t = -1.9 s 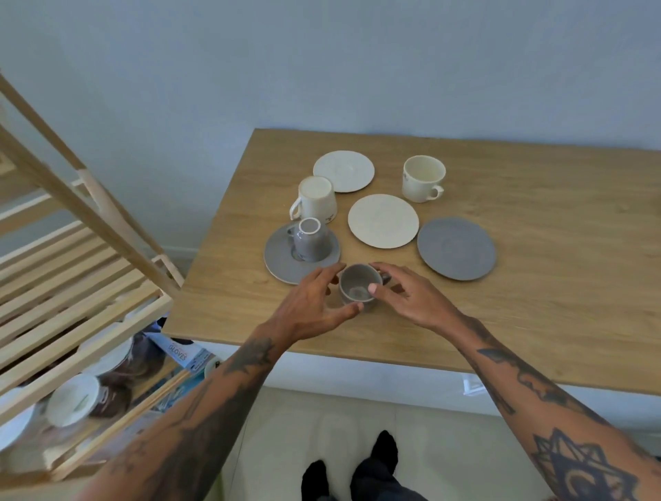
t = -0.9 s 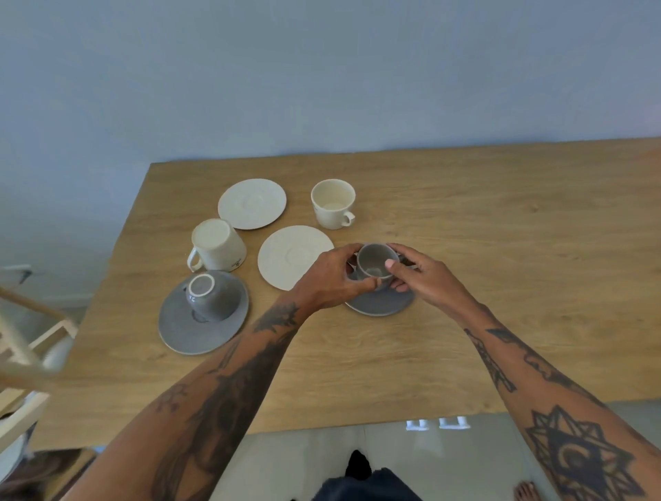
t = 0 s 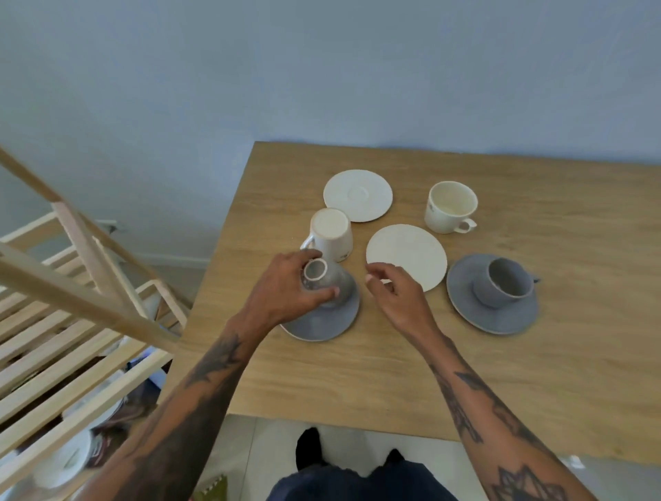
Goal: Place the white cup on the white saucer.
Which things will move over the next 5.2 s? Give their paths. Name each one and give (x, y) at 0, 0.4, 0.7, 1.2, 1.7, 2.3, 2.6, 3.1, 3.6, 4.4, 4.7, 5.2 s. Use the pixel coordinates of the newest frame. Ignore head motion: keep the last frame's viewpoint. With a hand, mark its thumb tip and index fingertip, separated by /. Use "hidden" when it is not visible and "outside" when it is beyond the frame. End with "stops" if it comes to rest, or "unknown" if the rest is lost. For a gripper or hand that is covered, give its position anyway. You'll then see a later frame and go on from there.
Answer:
gray cup: (324, 280) (313, 254) (325, 260) (328, 288) (310, 297) (304, 303) stops
gray saucer: (321, 310) (321, 310) (321, 310) (312, 302) (302, 311) (307, 317) stops
white cup: (332, 233) (332, 233) (332, 233) (332, 233) (332, 233) (334, 236) (330, 224) (353, 201) (428, 244) (407, 305) (405, 313) (402, 299)
white saucer: (407, 256) (407, 256) (407, 256) (407, 256) (407, 256) (407, 256) (407, 256) (407, 256) (405, 263) (399, 328) (401, 328) (404, 323)
left hand: (337, 292)/(321, 258) (287, 249)/(308, 258) (284, 248)/(301, 263) (277, 298)/(275, 283) (268, 306)/(266, 290) (345, 243)/(325, 208) (341, 218)/(313, 203) (336, 199)/(337, 213) (372, 256)/(366, 256) (367, 294)/(369, 287) (370, 295)/(372, 289) (367, 291)/(373, 287)
right hand: (368, 278)/(365, 268) (313, 280)/(332, 235) (305, 277)/(334, 233) (306, 309)/(326, 262) (288, 320)/(307, 268) (362, 263)/(369, 249) (351, 257)/(349, 260) (372, 220)/(363, 223) (454, 256)/(451, 251) (437, 333)/(438, 320) (439, 341)/(439, 326) (434, 326)/(436, 314)

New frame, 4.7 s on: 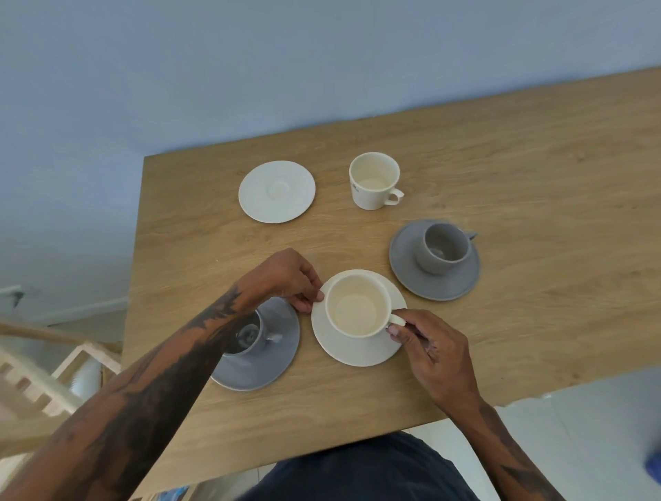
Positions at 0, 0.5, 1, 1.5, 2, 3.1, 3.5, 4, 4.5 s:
white cup: (358, 305) (352, 293) stops
white cup: (374, 180) (374, 180) (374, 180) (374, 180) (374, 180) (333, 168) (271, 192) (275, 197) (275, 197)
white saucer: (277, 191) (277, 191) (277, 191) (277, 191) (277, 191) (282, 202) (279, 227) stops
left hand: (317, 300)/(317, 291) (312, 296)/(319, 289) (310, 298)/(318, 292) (313, 298)/(320, 291) (284, 228)/(277, 233) (275, 236)/(271, 238) (262, 251)/(258, 256) (259, 249)/(258, 258) (216, 301)/(220, 304)
right hand: (396, 329)/(392, 314) (387, 316)/(386, 302) (385, 312)/(384, 299) (384, 311)/(384, 297) (393, 187)/(402, 174) (350, 182)/(352, 191) (292, 205)/(296, 216) (293, 212)/(296, 219) (231, 285)/(245, 274)

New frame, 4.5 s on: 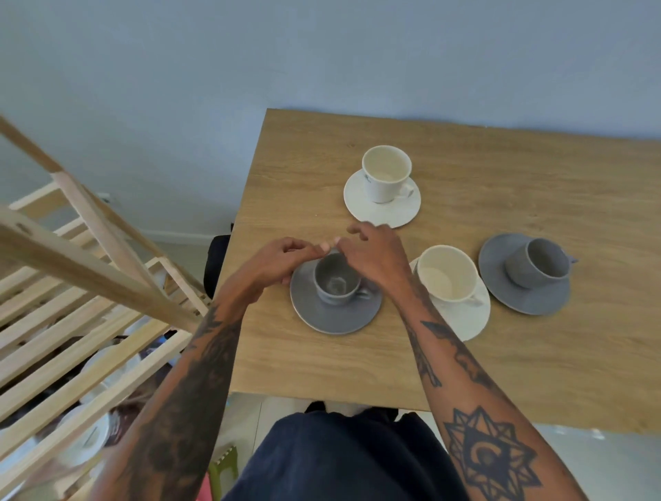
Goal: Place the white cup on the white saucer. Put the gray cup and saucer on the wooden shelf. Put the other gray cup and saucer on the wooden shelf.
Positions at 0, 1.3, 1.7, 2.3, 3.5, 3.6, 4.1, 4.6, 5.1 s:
gray cup: (338, 279) (292, 447) outside outside outside outside outside stops
gray saucer: (336, 295) (299, 443) outside outside outside outside outside stops
left hand: (330, 244)/(317, 252) outside/(259, 498) outside outside outside outside outside (202, 399)/(231, 401) (563, 266)/(549, 267)
right hand: (339, 236)/(346, 233) (302, 462)/(308, 444) outside outside outside outside outside (221, 394)/(226, 346) (607, 280)/(591, 272)

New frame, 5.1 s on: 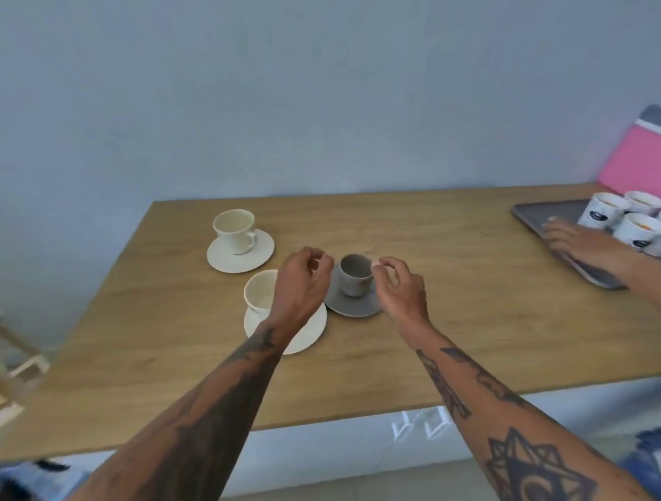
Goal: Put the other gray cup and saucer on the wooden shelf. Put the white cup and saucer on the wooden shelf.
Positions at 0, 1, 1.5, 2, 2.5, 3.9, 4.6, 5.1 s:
gray cup: (355, 275) (367, 237) (151, 241) outside outside outside stops
gray saucer: (354, 292) (366, 259) (167, 272) outside outside outside stops
white cup: (261, 294) (261, 294) (261, 294) (261, 294) (261, 294) (261, 294) (277, 295) (267, 306)
white saucer: (292, 325) (292, 325) (292, 325) (292, 325) (292, 325) (292, 325) (291, 327) (279, 333)
left hand: (330, 255)/(330, 261) (351, 216)/(357, 213) (105, 215)/(126, 208) outside outside outside (249, 281)/(257, 277) (233, 294)/(243, 288)
right hand: (373, 263)/(373, 264) (384, 230)/(381, 217) (173, 216)/(170, 201) outside outside outside (296, 281)/(294, 282) (288, 290)/(284, 292)

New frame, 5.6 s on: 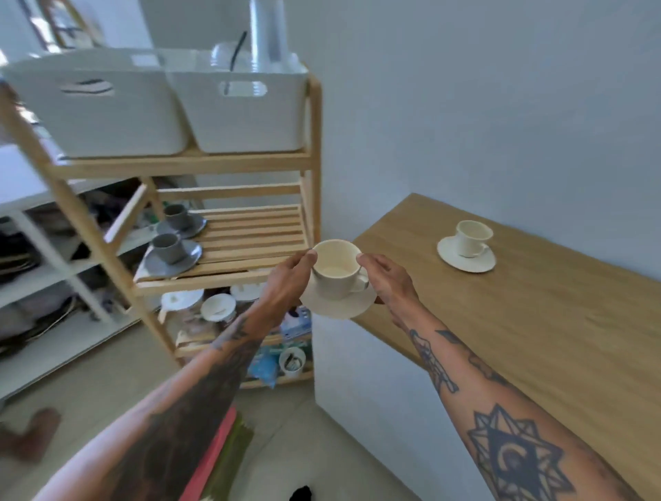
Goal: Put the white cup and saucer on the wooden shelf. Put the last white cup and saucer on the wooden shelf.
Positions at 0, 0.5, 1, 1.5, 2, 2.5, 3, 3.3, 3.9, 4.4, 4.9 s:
white cup: (337, 268) (235, 250) (260, 215) (266, 211) stops
white cup: (473, 239) (473, 239) (473, 239) (473, 239) (473, 239) (473, 239) (473, 239) (471, 235) (461, 257) (352, 253) (260, 245)
white saucer: (338, 292) (239, 271) (263, 228) (269, 223) stops
white saucer: (466, 254) (466, 254) (466, 254) (466, 254) (466, 254) (466, 254) (466, 254) (463, 256) (455, 277) (353, 277) (264, 265)
left hand: (313, 250)/(315, 253) (212, 235)/(215, 235) (244, 204)/(250, 208) (251, 198)/(254, 205) (237, 213)/(243, 222) (373, 254)/(379, 264) (454, 217)/(447, 224) (460, 219)/(458, 226) (444, 244)/(445, 248) (332, 239)/(332, 243) (238, 236)/(240, 241)
right hand: (359, 253)/(356, 260) (251, 236)/(252, 242) (272, 203)/(272, 212) (278, 200)/(278, 209) (275, 206)/(279, 216) (438, 251)/(431, 257) (504, 241)/(501, 244) (490, 233)/(486, 240) (483, 255)/(480, 257) (376, 246)/(373, 249) (277, 234)/(278, 241)

